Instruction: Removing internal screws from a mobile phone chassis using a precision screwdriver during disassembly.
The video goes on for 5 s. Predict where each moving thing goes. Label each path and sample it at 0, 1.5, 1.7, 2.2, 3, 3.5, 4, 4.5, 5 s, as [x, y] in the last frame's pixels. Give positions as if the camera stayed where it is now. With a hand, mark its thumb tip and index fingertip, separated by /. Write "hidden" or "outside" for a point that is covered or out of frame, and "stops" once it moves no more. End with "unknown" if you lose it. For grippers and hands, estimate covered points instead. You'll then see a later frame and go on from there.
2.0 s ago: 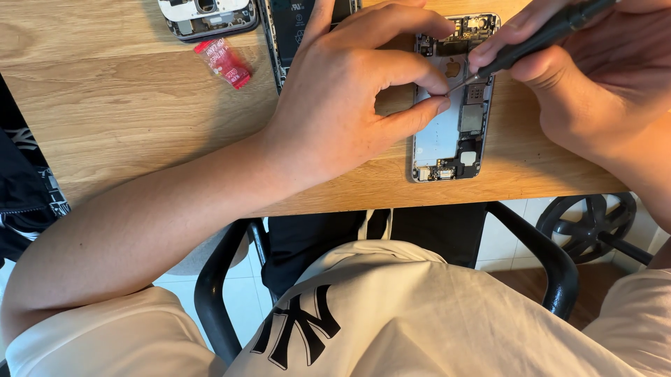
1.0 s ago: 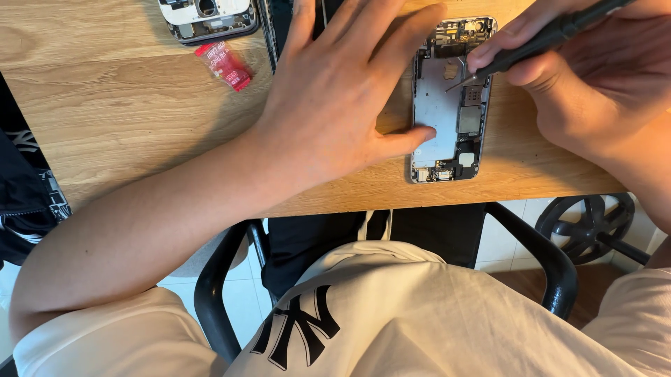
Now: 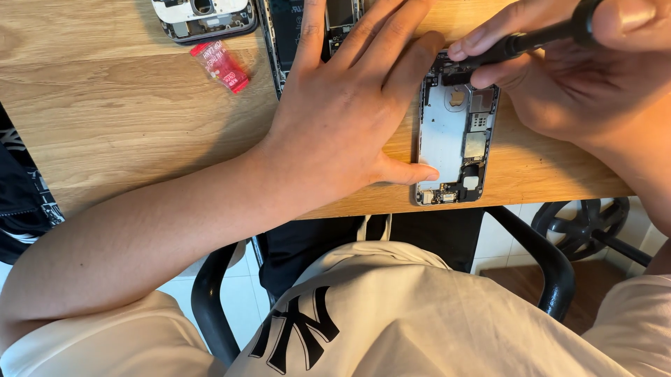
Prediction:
black precision screwdriver: [526, 42] [537, 62] [541, 72] [541, 42] [541, 65] [548, 52] [552, 55] [554, 50] [531, 27]
left hand: [433, 173]/[422, 40] [430, 171]/[430, 45] [433, 169]/[432, 38] [429, 175]/[436, 53] [440, 155]/[443, 85] [450, 120]/[447, 118] [448, 117]/[452, 115] [445, 132]/[444, 62] [433, 136]/[405, 52]
right hand: [475, 46]/[479, 54] [532, 78]/[595, 66] [505, 55]/[557, 78] [508, 59]/[489, 65] [490, 95]/[486, 97] [534, 71]/[529, 50] [529, 76]/[520, 60] [528, 72]/[522, 58] [489, 32]/[481, 50]

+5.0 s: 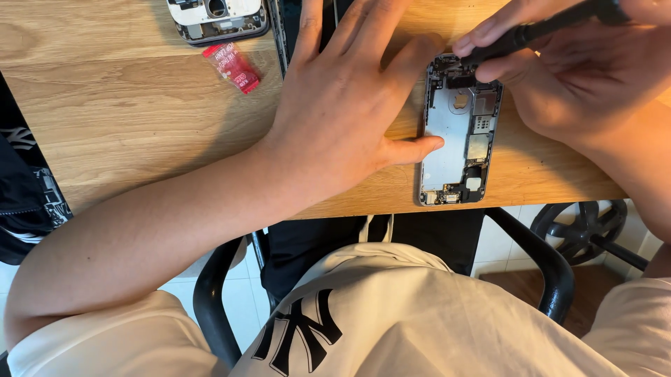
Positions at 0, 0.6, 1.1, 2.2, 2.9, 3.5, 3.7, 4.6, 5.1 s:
black precision screwdriver: [533, 32] [519, 40] [520, 47] [527, 67] [535, 77] [523, 51] [522, 77] [517, 72] [537, 45]
left hand: [437, 137]/[412, 55] [436, 140]/[411, 55] [439, 143]/[414, 54] [436, 141]/[439, 48] [436, 140]/[434, 62] [437, 146]/[440, 51] [436, 144]/[434, 51] [435, 144]/[429, 59] [452, 118]/[449, 109]
right hand: [492, 37]/[485, 54] [456, 53]/[488, 43] [508, 58]/[597, 18] [539, 91]/[586, 64] [528, 75]/[576, 78] [524, 41]/[575, 26] [543, 90]/[506, 76] [478, 85]/[558, 26] [565, 41]/[544, 22]

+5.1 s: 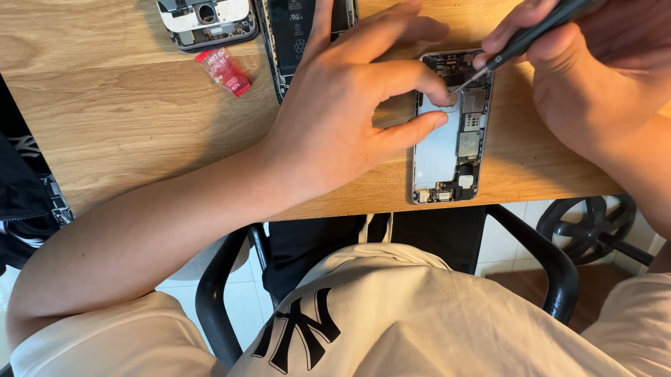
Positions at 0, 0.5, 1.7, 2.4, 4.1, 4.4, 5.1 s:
black precision screwdriver: [521, 42] [521, 43] [525, 47] [528, 45] [476, 16] hidden hidden
left hand: [440, 116]/[435, 107] [443, 104]/[438, 103] [445, 109]/[440, 103] [438, 120]/[442, 67] [424, 136]/[405, 48] [424, 137]/[410, 48] [428, 137]/[417, 43]
right hand: [546, 37]/[528, 19] [546, 40]/[523, 21] [533, 52]/[524, 37] [542, 52]/[528, 34] [469, 8]/[472, 32] unknown

